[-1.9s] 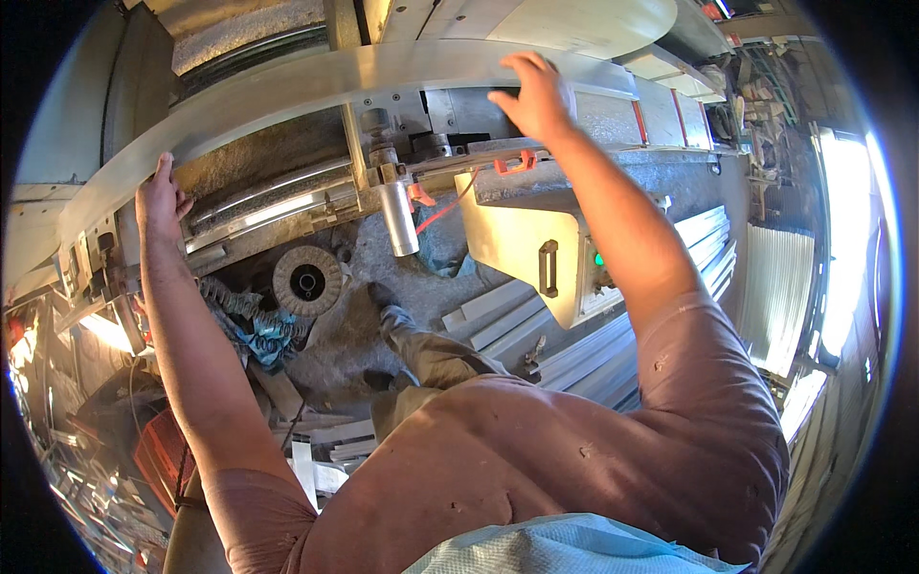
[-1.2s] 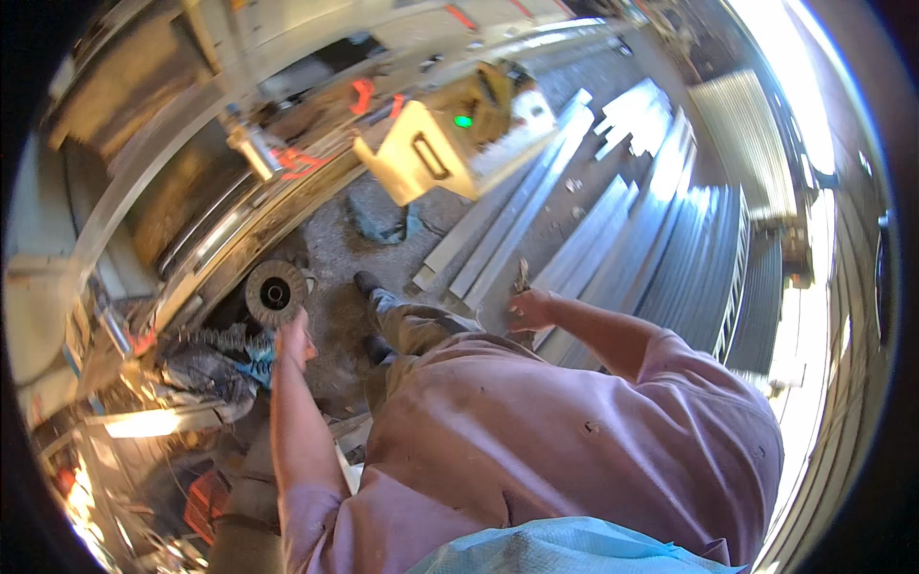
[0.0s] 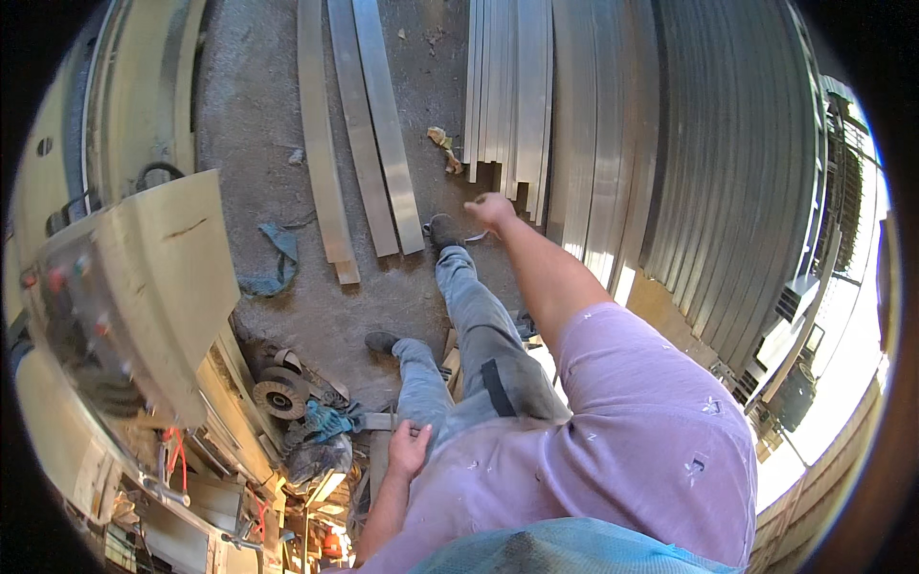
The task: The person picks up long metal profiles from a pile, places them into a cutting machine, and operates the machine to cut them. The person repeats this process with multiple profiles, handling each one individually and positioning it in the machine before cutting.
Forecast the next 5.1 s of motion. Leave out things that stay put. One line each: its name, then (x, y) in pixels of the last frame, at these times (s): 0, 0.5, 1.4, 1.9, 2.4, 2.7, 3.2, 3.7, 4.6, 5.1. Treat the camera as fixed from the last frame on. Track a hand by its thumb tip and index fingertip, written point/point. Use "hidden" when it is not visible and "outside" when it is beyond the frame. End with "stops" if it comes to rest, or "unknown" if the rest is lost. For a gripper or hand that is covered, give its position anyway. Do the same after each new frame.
long aluminium profile: hidden hidden hidden (358, 287) (218, 378) (100, 427) hidden (176, 287) (181, 498) (150, 499)
long aluminium profile with pen mark: (474, 50) (466, 64) (393, 196) (328, 518) outside outside outside outside outside (451, 560)
left hand: (429, 427)/(419, 430) (430, 411)/(419, 417) (391, 316)/(350, 299) (337, 470)/(296, 463) (329, 501)/(283, 478) (303, 479)/(271, 445) (360, 480)/(327, 482) (423, 497)/(385, 499) (495, 515)/(476, 518) (527, 495)/(522, 496)
right hand: (462, 207)/(475, 208) (460, 153)/(481, 153) (388, 374)/(397, 374) (356, 221)/(367, 223) (211, 410)/(235, 340) (228, 539)/(168, 479) (333, 292)/(201, 128) (598, 179)/(531, 49) (187, 464)/(135, 460) (141, 475)/(119, 477)

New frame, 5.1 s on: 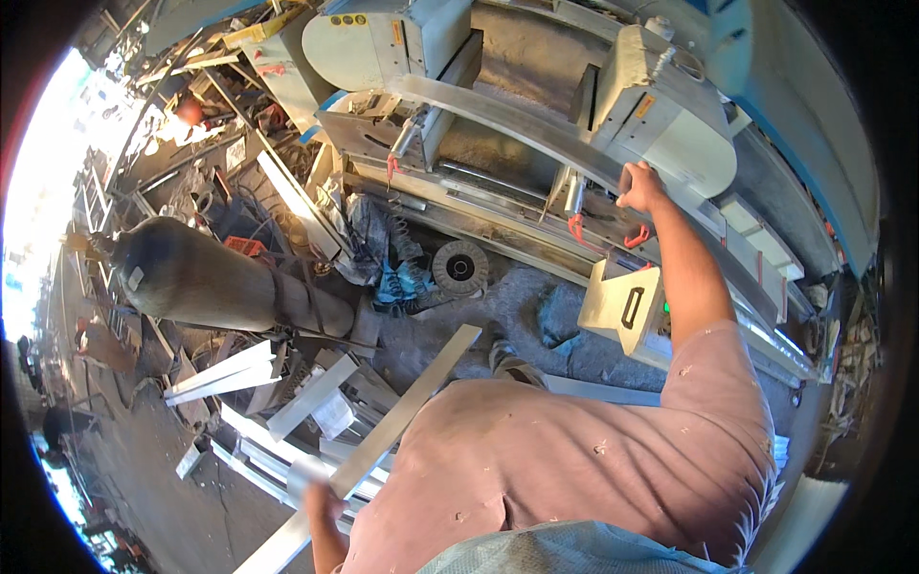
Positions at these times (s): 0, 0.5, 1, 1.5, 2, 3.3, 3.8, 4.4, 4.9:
long aluminium profile: (592, 162) (559, 129) (554, 128) (570, 133) (554, 130) stops
long aluminium profile with pen mark: (366, 456) (414, 456) (427, 455) (418, 440) (413, 422) (418, 399) (413, 353) (368, 404) (365, 369)
left hand: (350, 504)/(327, 490) (391, 526)/(369, 516) (405, 525)/(384, 523) (384, 506)/(374, 505) (366, 497)/(365, 498) (385, 509)/(367, 499) (371, 470)/(344, 453) (329, 459)/(312, 455) (284, 522)/(289, 511)
right hand: (619, 205)/(627, 165) (602, 162)/(601, 130) (592, 162)/(592, 132) (588, 159)/(589, 141) (559, 247)/(563, 231) (578, 219)/(582, 223) (454, 273)/(447, 281) (446, 237)/(439, 258) (491, 203)/(478, 223)

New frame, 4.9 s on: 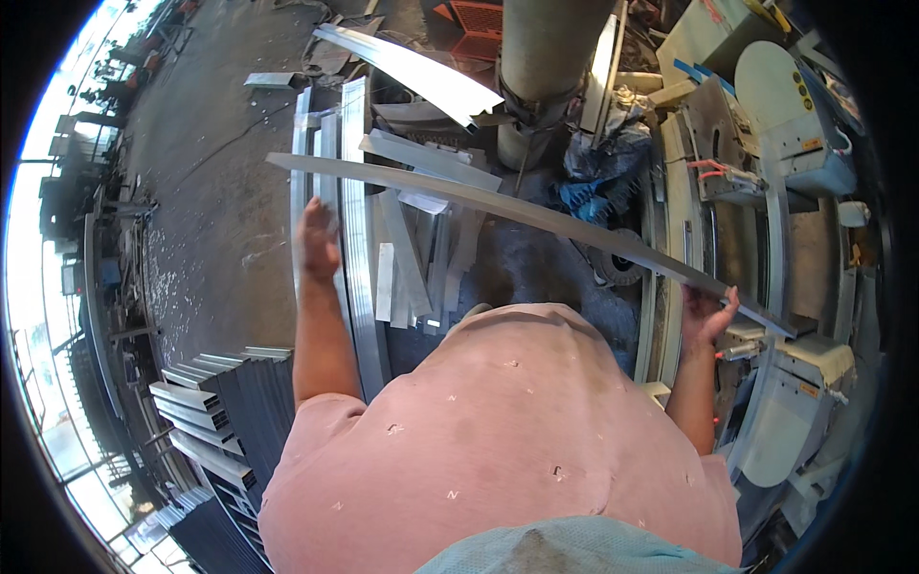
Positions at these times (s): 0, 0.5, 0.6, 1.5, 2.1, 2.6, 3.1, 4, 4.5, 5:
long aluminium profile with pen mark: (531, 214) (539, 233) (536, 228) (600, 257) (669, 263) (634, 246) (628, 209) (581, 148) (683, 280) (733, 365)
left hand: (312, 202)/(321, 201) (378, 191)/(387, 181) (371, 193)/(380, 170) (443, 236)/(447, 245) (522, 294)/(547, 255) (513, 274)/(520, 234) (528, 267)/(534, 229) (600, 184)/(620, 134) (666, 210)/(674, 208) (700, 203)/(712, 214)
right hand: (736, 288)/(716, 281) (738, 305)/(718, 280) (741, 306)/(720, 283) (695, 289)/(686, 272) (668, 284)/(659, 258) (732, 265)/(741, 219) (612, 245)/(640, 187) (656, 369)/(675, 313) (694, 443)/(711, 404) (738, 459)/(732, 430)

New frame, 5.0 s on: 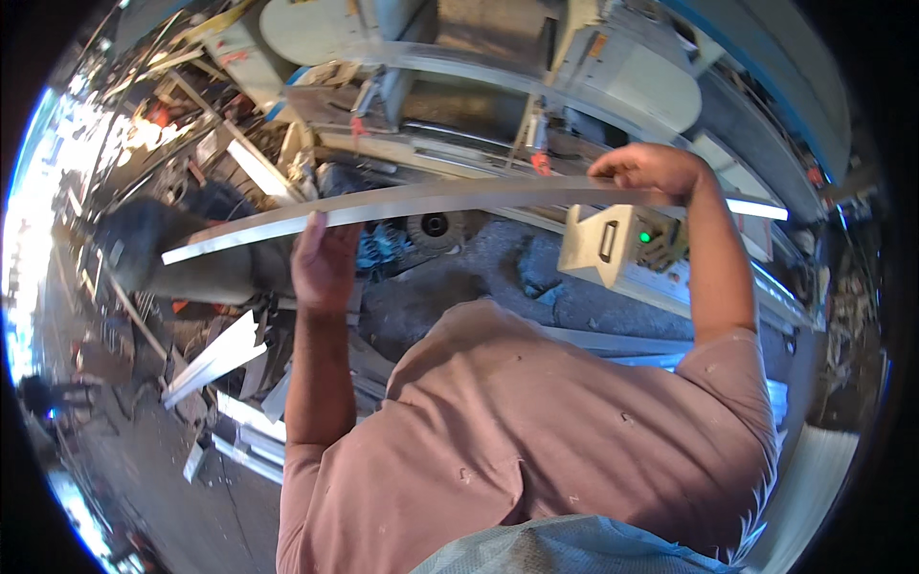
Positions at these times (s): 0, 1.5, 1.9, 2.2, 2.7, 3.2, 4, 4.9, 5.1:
long aluminium profile with pen mark: (488, 192) (468, 207) (475, 205) (490, 201) (527, 169) (488, 164) (520, 159) (511, 99) (505, 76)
left hand: (313, 216)/(327, 201) (338, 215)/(347, 200) (347, 210)/(357, 196) (351, 200)/(367, 190) (381, 296)/(392, 302) (309, 182)/(331, 185) (245, 162)/(256, 161) (353, 77)/(363, 74) (369, 56)/(378, 54)
right hand: (615, 187)/(592, 177) (643, 238)/(626, 209) (641, 249)/(621, 211) (629, 244)/(611, 212) (613, 201)/(603, 188) (602, 196)/(584, 181) (629, 168)/(628, 184) (647, 156)/(645, 149) (642, 130)/(641, 124)

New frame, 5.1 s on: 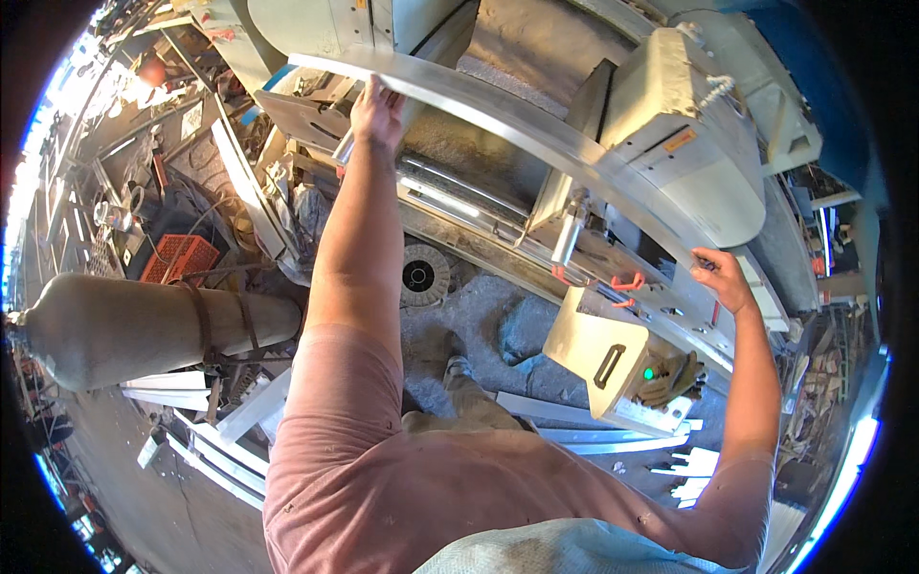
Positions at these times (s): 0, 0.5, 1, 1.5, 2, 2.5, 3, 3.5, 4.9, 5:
long aluminium profile with pen mark: (553, 155) (550, 125) (541, 123) (534, 123) (551, 134) (556, 138) (560, 139) (572, 143) stops
left hand: (370, 75)/(383, 71) (391, 62)/(400, 62) (408, 73)/(407, 71) (410, 77)/(412, 83) (402, 81)/(407, 90) (402, 85)/(410, 94) (411, 88)/(414, 97) (490, 156)/(507, 116) (484, 140)/(505, 110) (485, 139)/(506, 111)
right hand: (695, 274)/(693, 255) (675, 228)/(673, 214) (660, 210)/(662, 189) (642, 197)/(651, 177) (629, 198)/(643, 180) (629, 199)/(643, 183) (631, 200)/(645, 184) (582, 378)/(595, 362) (629, 395)/(626, 408) (630, 394)/(626, 407)

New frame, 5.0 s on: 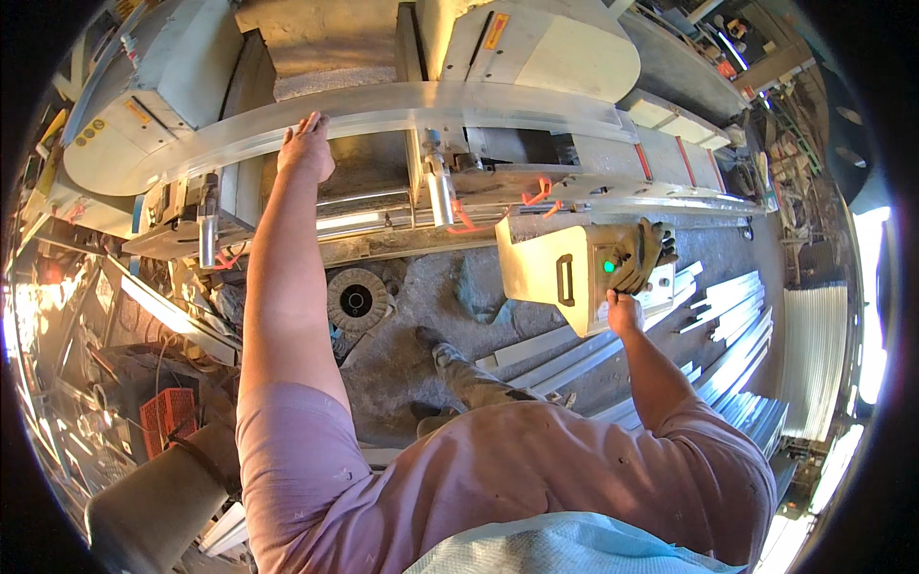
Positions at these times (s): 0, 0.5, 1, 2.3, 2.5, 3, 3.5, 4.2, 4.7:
long aluminium profile with pen mark: (402, 100) (387, 101) (381, 102) (411, 107) (400, 104) (374, 104) (410, 100) (377, 107) (380, 102)
left hand: (319, 154)/(322, 115) (325, 152)/(328, 116) (331, 131)/(328, 121) (305, 147)/(301, 107) (294, 150)/(293, 105) (288, 154)/(288, 108) (301, 152)/(301, 111) (305, 151)/(308, 116) (314, 150)/(315, 115)
right hand: (607, 290)/(612, 303) (613, 283)/(609, 305) (618, 305)/(614, 331) (603, 338)/(598, 353) (627, 298)/(634, 305) (638, 276)/(651, 278) (637, 273)/(645, 279) (646, 274)/(653, 281) (654, 272)/(653, 280)

